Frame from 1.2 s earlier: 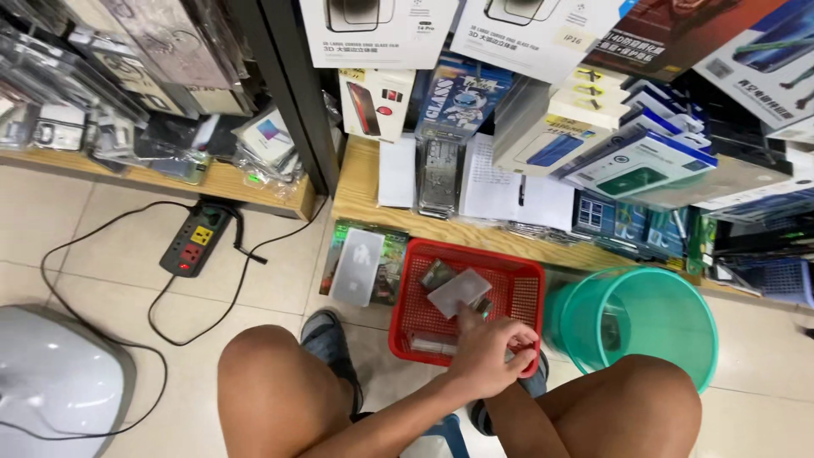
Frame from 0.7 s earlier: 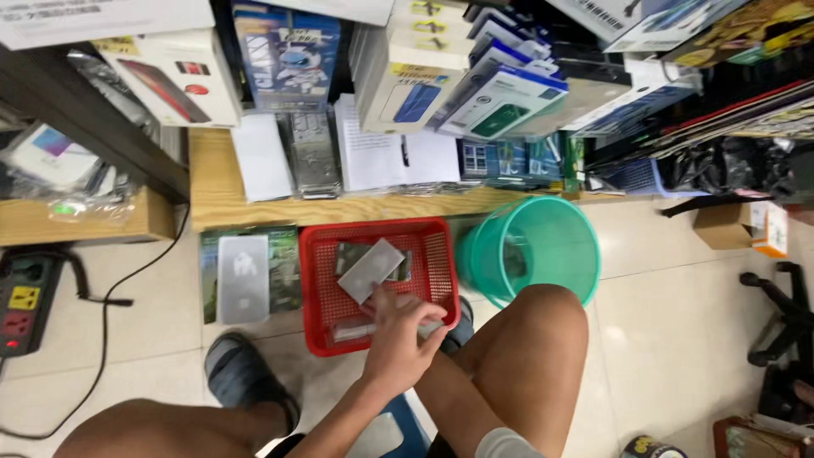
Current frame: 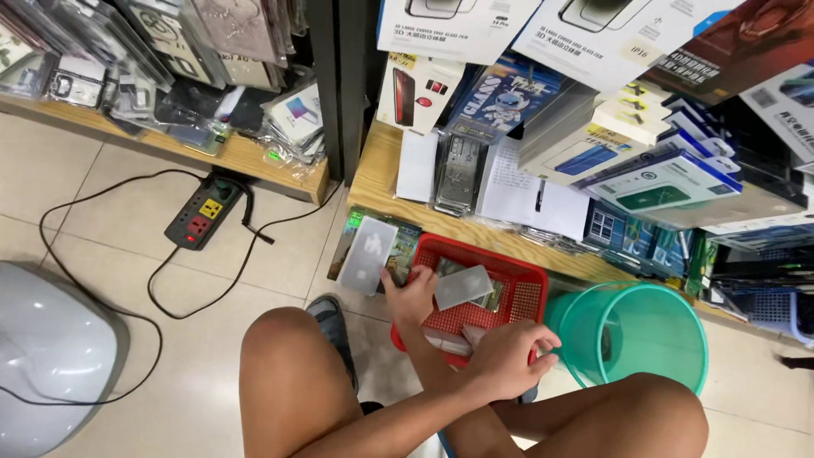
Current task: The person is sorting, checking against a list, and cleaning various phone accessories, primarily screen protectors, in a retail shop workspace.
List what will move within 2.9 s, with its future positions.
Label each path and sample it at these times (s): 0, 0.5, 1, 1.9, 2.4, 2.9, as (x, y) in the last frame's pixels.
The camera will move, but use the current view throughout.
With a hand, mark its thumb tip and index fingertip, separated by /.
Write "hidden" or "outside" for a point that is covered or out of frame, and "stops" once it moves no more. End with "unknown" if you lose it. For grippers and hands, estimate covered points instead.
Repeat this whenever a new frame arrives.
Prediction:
white translucent protector sleeve: (366, 254) (387, 257) (431, 258) (535, 274) (534, 289) (557, 347)
black glass screen protector: hidden hidden hidden (541, 218) (554, 231) (597, 288)
left hand: (555, 357)/(555, 345) (559, 350)/(561, 339) (550, 341)/(555, 326) (537, 262)/(531, 264) (548, 267)/(537, 271) (567, 337)/(558, 342)
right hand: (383, 268)/(413, 276) (412, 271)/(417, 277) (430, 279)/(435, 279) (516, 305)/(513, 327) (580, 276)/(554, 274) (633, 271)/(623, 271)

